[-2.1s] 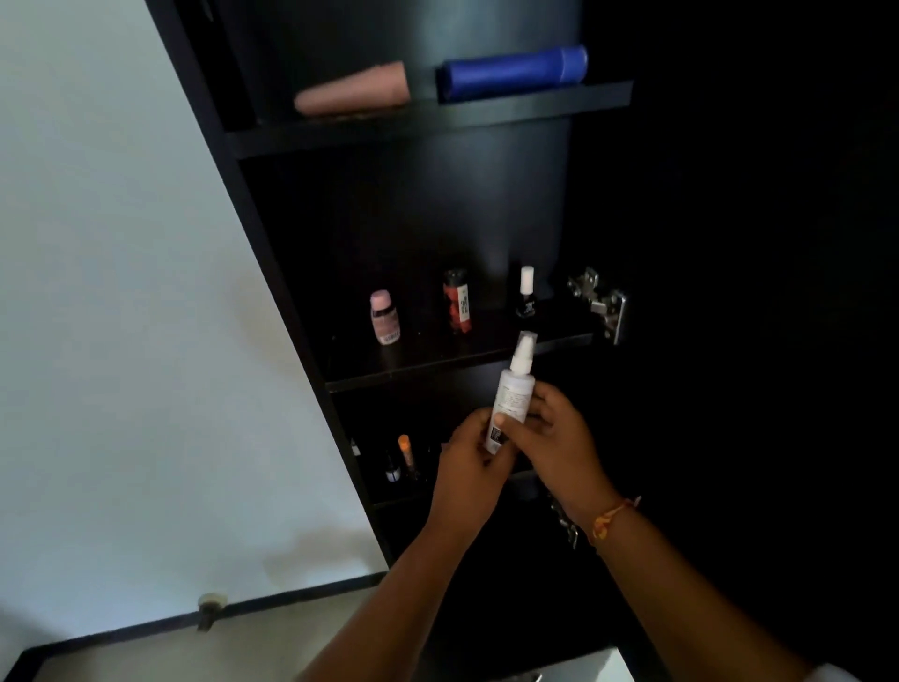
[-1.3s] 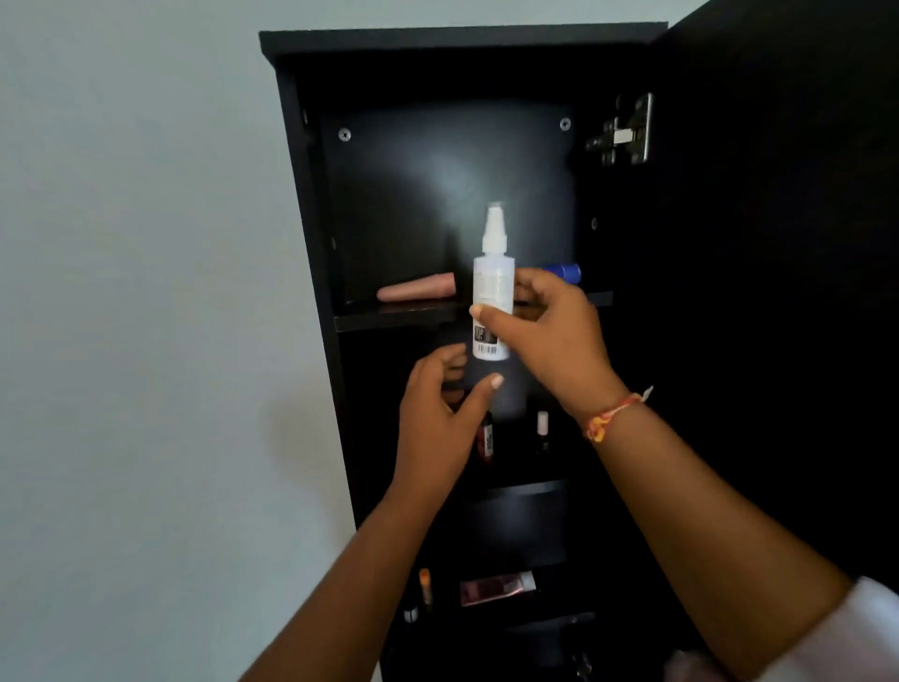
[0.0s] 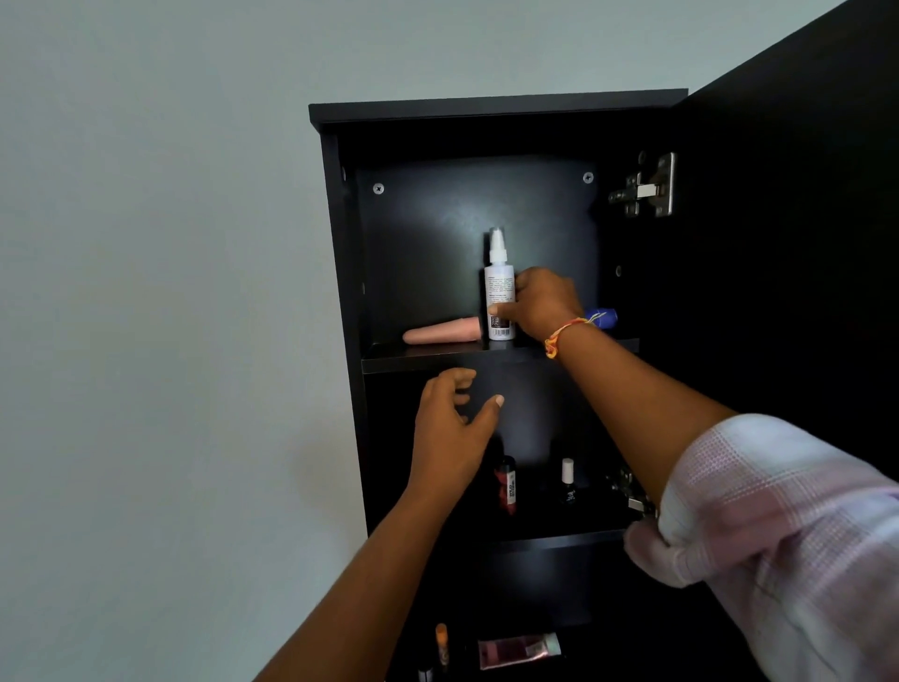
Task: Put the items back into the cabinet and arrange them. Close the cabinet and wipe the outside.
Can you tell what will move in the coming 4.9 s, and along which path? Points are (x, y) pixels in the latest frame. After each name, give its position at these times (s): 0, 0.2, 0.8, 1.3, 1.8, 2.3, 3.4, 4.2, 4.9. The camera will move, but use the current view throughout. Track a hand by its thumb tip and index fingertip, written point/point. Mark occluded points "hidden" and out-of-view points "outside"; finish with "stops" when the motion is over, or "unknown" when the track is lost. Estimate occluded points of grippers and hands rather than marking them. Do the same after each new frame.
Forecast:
black mirrored cabinet door: (789, 295) (789, 295) (789, 295) (789, 295) outside outside (516, 638) (522, 614) outside
left hand: (499, 395)/(478, 369) (495, 397)/(475, 370) (482, 457)/(481, 462) (476, 675)/(490, 647) outside outside outside outside outside
right hand: (488, 307)/(508, 298) (487, 307)/(507, 303) (508, 385)/(518, 399) outside/(547, 647) outside outside outside outside outside

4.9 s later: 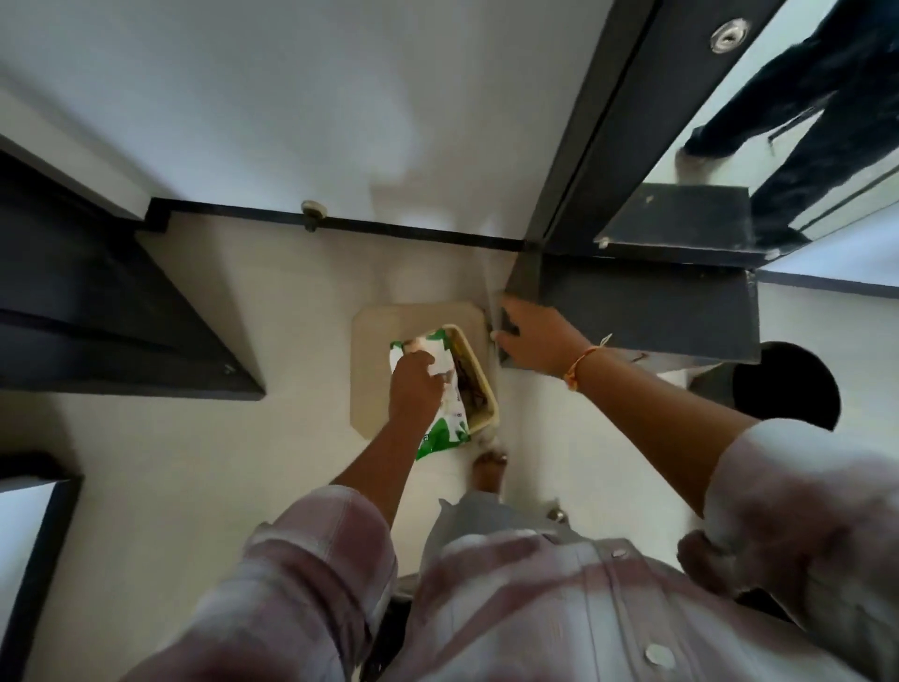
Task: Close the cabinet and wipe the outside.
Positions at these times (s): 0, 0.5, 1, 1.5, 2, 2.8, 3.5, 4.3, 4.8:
crumpled white wet wipe: hidden (431, 391) (540, 357) (760, 353) (756, 294) (761, 350) (657, 280) (697, 270) (764, 291)
left hand: (440, 378)/(433, 365) (428, 398)/(428, 397) (529, 353)/(535, 354) (629, 346)/(638, 306) (622, 339)/(626, 296) stops
right hand: (495, 336)/(495, 316) (494, 413)/(491, 404) (548, 355)/(536, 352) (767, 356)/(759, 351) (766, 291)/(758, 296) (768, 351)/(758, 354) (666, 291)/(656, 287) (687, 295)/(679, 285) (754, 306)/(742, 298)

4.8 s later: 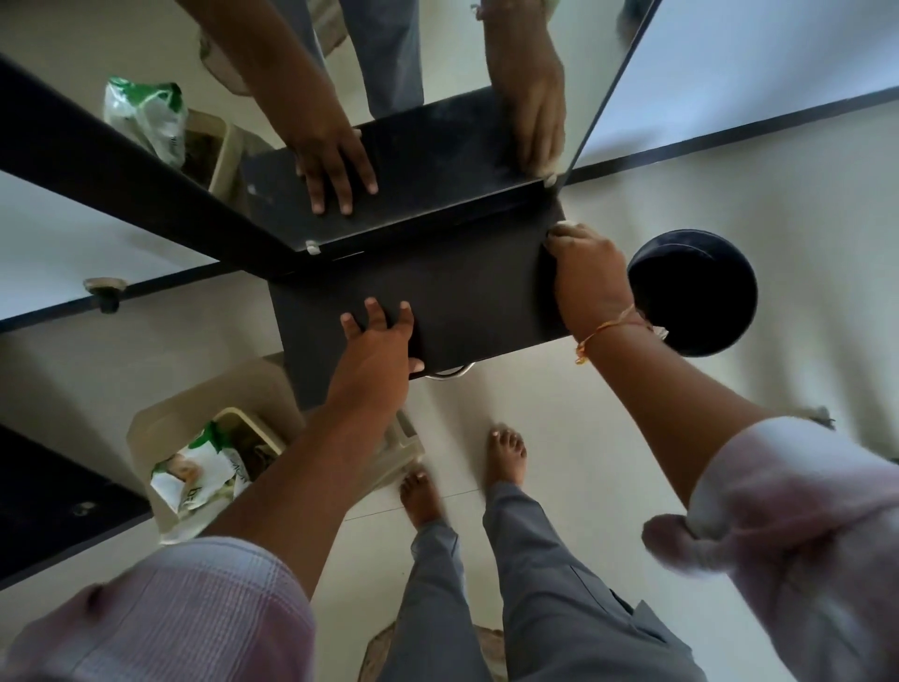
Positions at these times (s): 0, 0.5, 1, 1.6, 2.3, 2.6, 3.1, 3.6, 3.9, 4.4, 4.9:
crumpled white wet wipe: (563, 228) (563, 289) (532, 226) (332, 265) (310, 384) (515, 319) (429, 315) (545, 219) (545, 309) (568, 371) (780, 337)
left hand: (416, 356)/(402, 298) (415, 356)/(400, 298) (391, 363)/(359, 312) (279, 390)/(267, 358) (272, 404)/(267, 368) (346, 386)/(340, 338) (379, 360)/(365, 310) (384, 359)/(367, 310) (383, 360)/(366, 312) (469, 366)/(459, 341) (728, 344)/(719, 348)
right hand: (558, 254)/(544, 245) (573, 301)/(556, 290) (546, 236)/(544, 229) (346, 267)/(348, 258) (320, 391)/(323, 395) (521, 328)/(525, 334) (448, 333)/(439, 335) (563, 228)/(555, 229) (558, 325)/(550, 332) (576, 377)/(572, 381) (778, 335)/(779, 333)

